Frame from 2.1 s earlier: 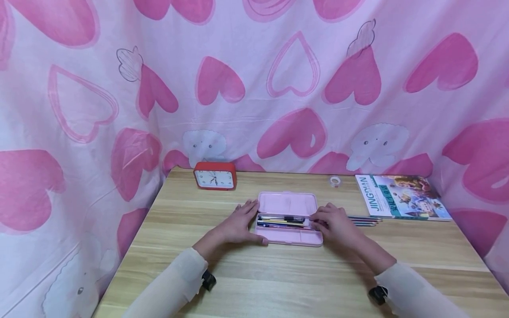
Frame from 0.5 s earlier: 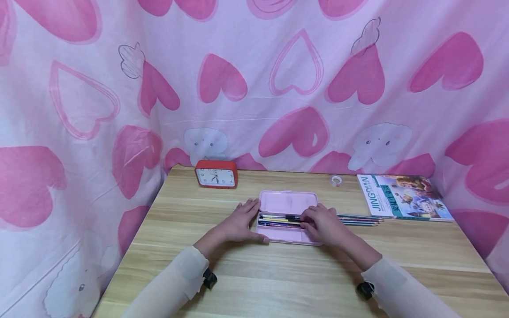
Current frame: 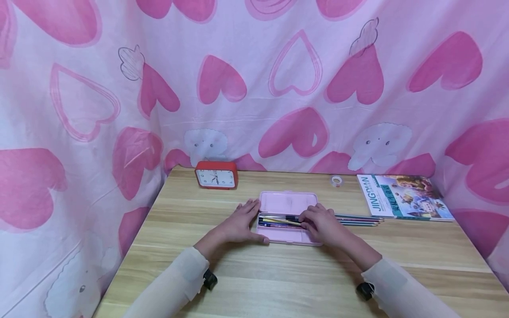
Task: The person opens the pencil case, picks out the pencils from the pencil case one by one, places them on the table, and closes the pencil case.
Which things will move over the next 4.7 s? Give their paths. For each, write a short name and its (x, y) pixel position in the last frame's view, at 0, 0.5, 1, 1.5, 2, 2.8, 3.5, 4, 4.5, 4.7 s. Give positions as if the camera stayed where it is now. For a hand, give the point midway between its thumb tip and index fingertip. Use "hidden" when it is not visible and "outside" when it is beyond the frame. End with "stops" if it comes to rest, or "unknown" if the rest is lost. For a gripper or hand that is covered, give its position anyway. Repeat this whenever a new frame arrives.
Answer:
pale yellow pencil: (289, 223) (288, 224) (288, 223) (289, 220) (288, 219) (290, 214) (315, 212) (338, 216) (354, 224) (355, 225)
right hand: (302, 226) (298, 225) (301, 227) (298, 225) (284, 223) (293, 218) (319, 216) (347, 221) (356, 228) (357, 229)

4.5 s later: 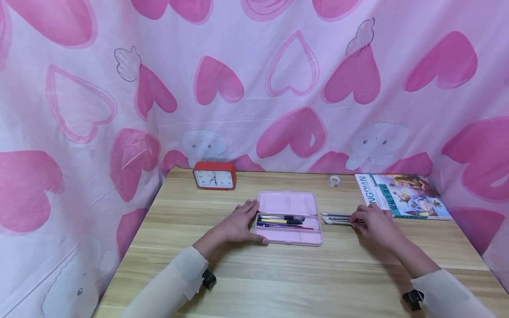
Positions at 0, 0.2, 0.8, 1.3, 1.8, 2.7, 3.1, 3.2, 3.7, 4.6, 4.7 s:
right hand: (354, 228) (355, 229) (355, 230) (354, 230) (336, 220) (305, 231) (304, 232) (305, 232) (302, 232) (282, 228) (281, 228)

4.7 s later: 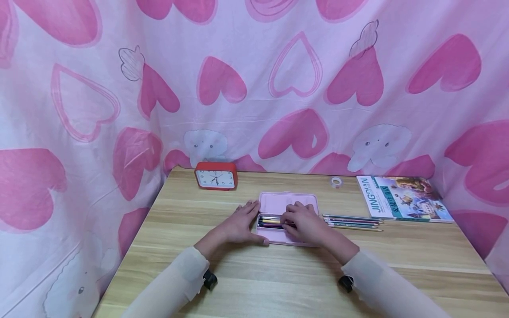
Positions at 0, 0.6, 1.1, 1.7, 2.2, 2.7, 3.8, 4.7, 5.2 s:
red pencil: (287, 227) (287, 225) (298, 218) (336, 218) (357, 228) stops
right hand: (282, 228) (281, 227) (297, 222) (333, 223) (354, 231) (355, 234) (341, 227) (309, 236) (308, 236)

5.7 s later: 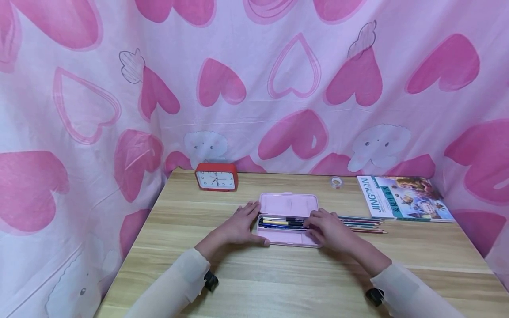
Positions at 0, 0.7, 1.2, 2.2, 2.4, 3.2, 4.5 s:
dark striped pencil: (288, 218) (288, 218) (288, 220) (290, 216) (295, 216) (336, 219) (359, 233)
right hand: (306, 233) (291, 229) (282, 228) (295, 220) (302, 220) (340, 225) (356, 236)

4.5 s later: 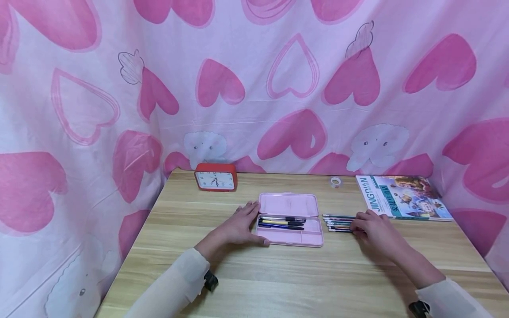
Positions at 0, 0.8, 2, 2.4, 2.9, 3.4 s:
right hand: (355, 235) (339, 220) (309, 196) (312, 198) (306, 235) unknown

